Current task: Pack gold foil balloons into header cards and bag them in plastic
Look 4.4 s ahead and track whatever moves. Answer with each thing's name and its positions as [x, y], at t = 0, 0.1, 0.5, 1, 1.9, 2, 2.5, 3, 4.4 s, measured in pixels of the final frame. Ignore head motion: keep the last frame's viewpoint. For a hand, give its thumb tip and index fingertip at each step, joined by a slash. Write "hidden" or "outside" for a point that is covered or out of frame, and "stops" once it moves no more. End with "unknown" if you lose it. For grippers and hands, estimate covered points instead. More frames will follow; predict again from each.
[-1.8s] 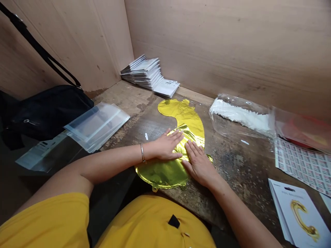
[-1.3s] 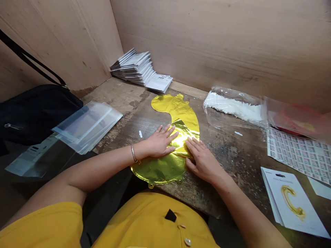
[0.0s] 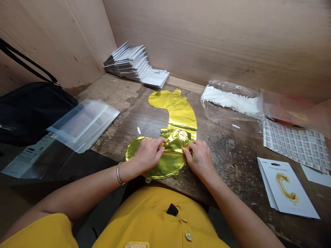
folded gold foil balloon: [176, 141] [176, 141] [176, 142] [175, 141] [180, 160] [180, 162] [181, 150] [179, 149] outside
left hand: [163, 147]/[165, 145] [164, 148]/[167, 146] [166, 156]/[177, 153] unknown
right hand: [185, 148]/[187, 153] [185, 148]/[187, 153] [186, 146]/[187, 148] [181, 154]/[177, 148] [194, 169]/[184, 162] [193, 168]/[185, 162] [190, 156]/[192, 162] [188, 160]/[181, 149] outside

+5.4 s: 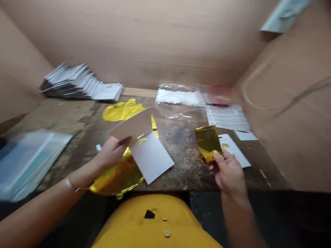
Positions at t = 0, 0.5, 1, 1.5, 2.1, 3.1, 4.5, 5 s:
folded gold foil balloon: [208, 143] [142, 153] hidden hidden hidden hidden hidden hidden
white header card with gold C: [144, 143] [124, 149] [137, 154] [134, 156] [136, 148] [122, 159] hidden [172, 143]
clear plastic bag: hidden hidden hidden hidden hidden hidden [13, 158] [133, 146]
left hand: [133, 136]/[135, 136] [122, 140]/[129, 140] [134, 167]/[139, 147] [135, 143]/[135, 134] [126, 147]/[131, 140] [118, 149]/[115, 147] outside [131, 155]/[134, 150]
right hand: [213, 152]/[212, 155] [148, 154]/[150, 157] unknown

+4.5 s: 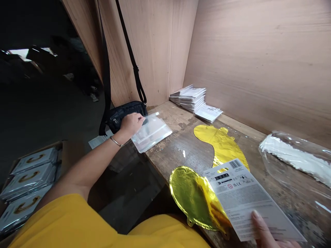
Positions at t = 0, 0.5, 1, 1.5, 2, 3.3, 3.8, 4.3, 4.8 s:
white header card with gold C: hidden [304, 240] outside outside outside [304, 237] [301, 230] [288, 226] [278, 219]
clear plastic bag: [152, 129] [222, 180] [248, 193] [255, 192] [252, 196] [271, 184] [276, 182] [279, 190] [279, 204]
left hand: [144, 118]/[143, 122] [216, 188]/[218, 184] [250, 204]/[268, 203] [249, 200]/[255, 200] [260, 212]/[271, 199] [283, 209]/[274, 206] [277, 212]/[280, 207] [287, 232]/[283, 218] outside/[282, 219]

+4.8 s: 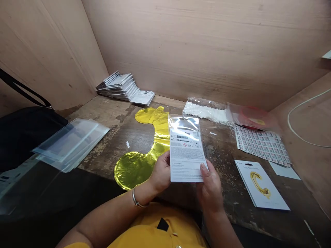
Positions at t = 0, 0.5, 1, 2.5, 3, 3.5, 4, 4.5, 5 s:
white header card with gold C: [186, 156] [184, 151] [182, 147] [170, 153] [169, 152] [168, 147] stops
clear plastic bag: [186, 146] [184, 147] [182, 147] [170, 154] [169, 153] [168, 149] stops
white plastic straw: hidden hidden hidden hidden [193, 116] [197, 167] [185, 163] hidden hidden
right hand: [199, 163]/[195, 157] [190, 177]/[198, 163] [185, 171]/[182, 171] [186, 115]/[186, 116] [197, 112]/[195, 116] [211, 187]/[212, 185] [189, 165]/[188, 167] [186, 161]/[183, 160] [182, 169]/[176, 166]

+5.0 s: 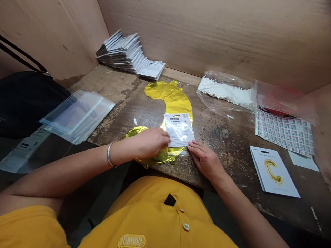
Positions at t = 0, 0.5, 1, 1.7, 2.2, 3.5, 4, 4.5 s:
white header card with gold C: [179, 130] [180, 130] [179, 130] [180, 133] [184, 135] [187, 133] [179, 119] [153, 63]
clear plastic bag: [179, 132] [180, 132] [179, 132] [180, 134] [184, 136] [187, 133] [179, 119] [153, 63]
left hand: [166, 145]/[173, 144] [162, 153]/[172, 149] [162, 153]/[172, 150] [171, 150]/[171, 152] [174, 153]/[177, 150] [187, 134]/[178, 121] [178, 127]/[183, 118] [149, 75]/[155, 65]
right hand: [192, 152]/[186, 148] [173, 154]/[169, 150] [175, 161]/[170, 163] [193, 159]/[194, 162] unknown

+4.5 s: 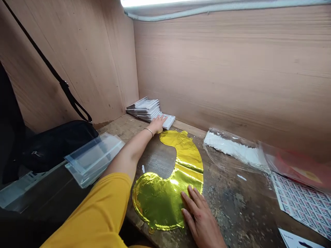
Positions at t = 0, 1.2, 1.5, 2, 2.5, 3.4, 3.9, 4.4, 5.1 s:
gold foil letter C balloon: [188, 167] [186, 181] [185, 182] [186, 181] [196, 185] [191, 186] [220, 142] [205, 184] [196, 184]
left hand: [162, 127]/[167, 120] [169, 172]/[158, 181] [169, 171]/[157, 181] [165, 184]/[163, 179] [161, 189]/[157, 188] [181, 218]/[185, 208] [187, 196]/[187, 193] [172, 166]/[177, 165] [175, 204]/[179, 206]
right hand: [184, 208]/[180, 192] [172, 243]/[178, 213] [179, 218]/[171, 212] [194, 199]/[198, 209] [211, 193]/[210, 191] [186, 213]/[182, 202] [253, 142]/[258, 162] outside/[203, 230] [209, 183]/[208, 185]

